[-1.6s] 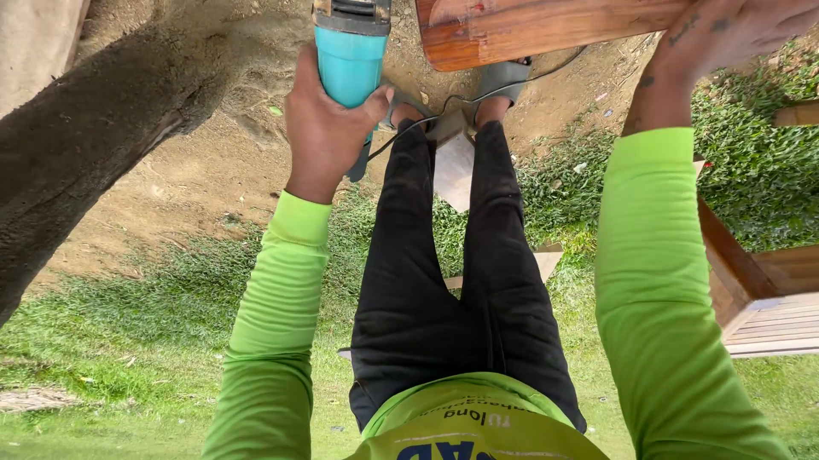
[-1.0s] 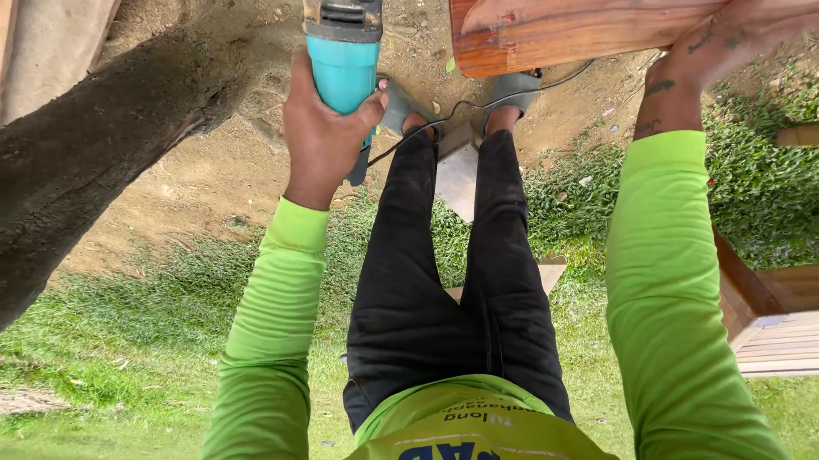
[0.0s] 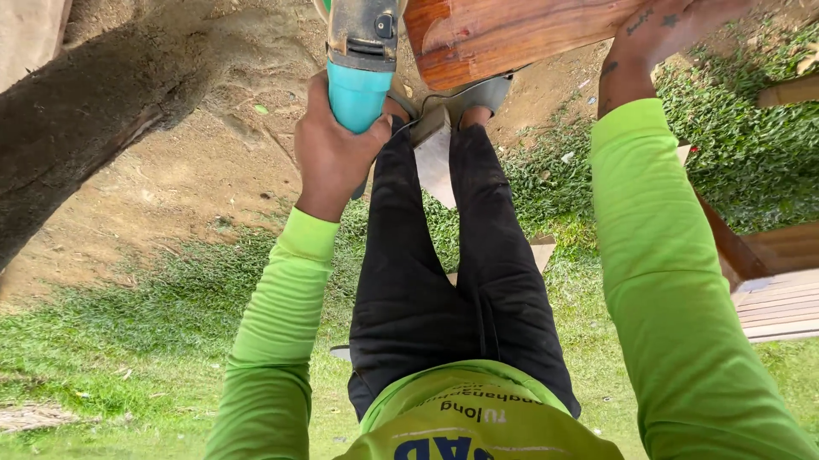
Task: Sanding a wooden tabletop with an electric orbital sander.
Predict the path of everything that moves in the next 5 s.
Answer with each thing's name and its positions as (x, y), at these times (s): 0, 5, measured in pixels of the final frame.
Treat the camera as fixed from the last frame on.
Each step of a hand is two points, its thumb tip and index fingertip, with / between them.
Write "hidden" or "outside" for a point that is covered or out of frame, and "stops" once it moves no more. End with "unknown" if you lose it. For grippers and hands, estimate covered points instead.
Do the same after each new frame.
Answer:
teal electric sander with green disc: (360, 77) (439, 50)
left hand: (386, 115)/(346, 73) (453, 96)/(423, 47)

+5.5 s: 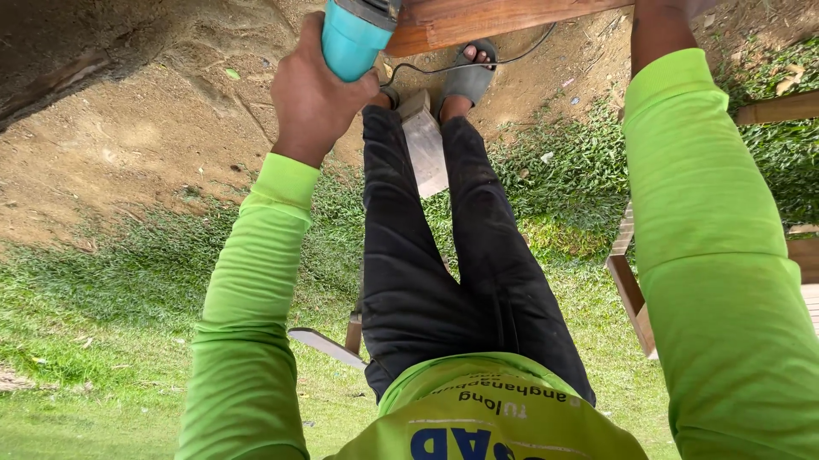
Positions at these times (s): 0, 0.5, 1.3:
teal electric sander with green disc: (357, 28) (355, 36) (419, 55)
left hand: (373, 75)/(334, 21) (367, 73)/(325, 29) (430, 106)/(391, 74)

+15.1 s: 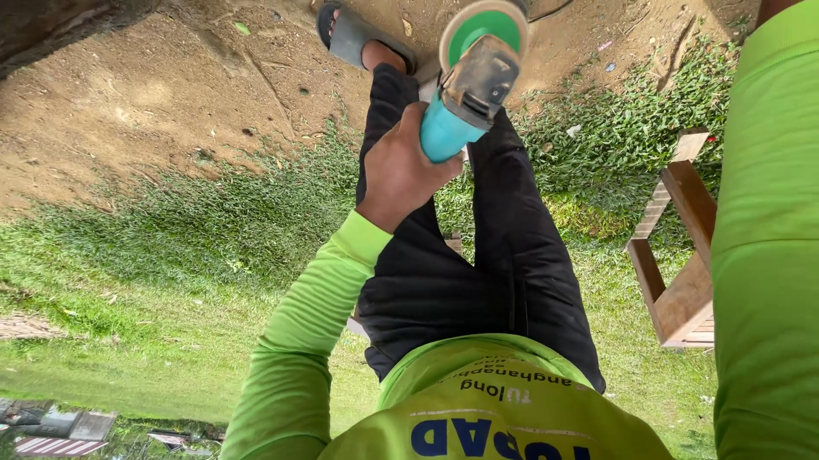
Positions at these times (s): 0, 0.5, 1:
teal electric sander with green disc: (461, 112) (286, 104) (291, 101)
left hand: (459, 153)/(430, 105) (330, 143)/(287, 91) (334, 151)/(281, 97)

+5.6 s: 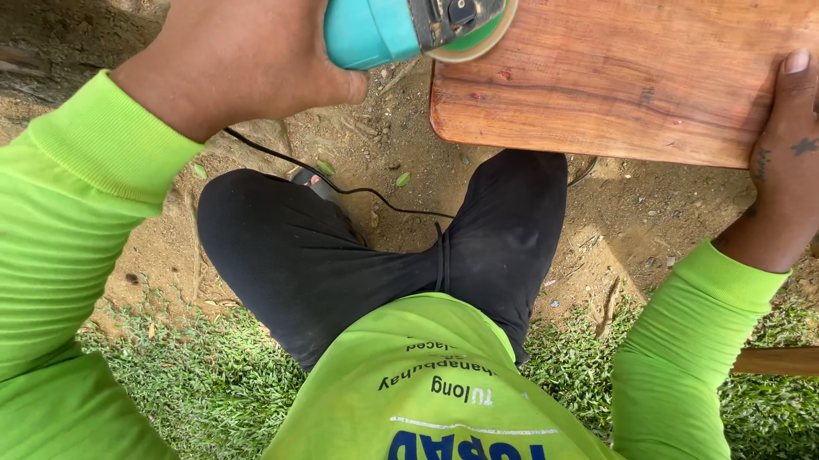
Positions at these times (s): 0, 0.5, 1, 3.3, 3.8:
teal electric sander with green disc: hidden (402, 21) (367, 84) (358, 98) hidden
right hand: (797, 75)/(785, 60) (802, 70)/(779, 59) (772, 73)/(754, 61) unknown

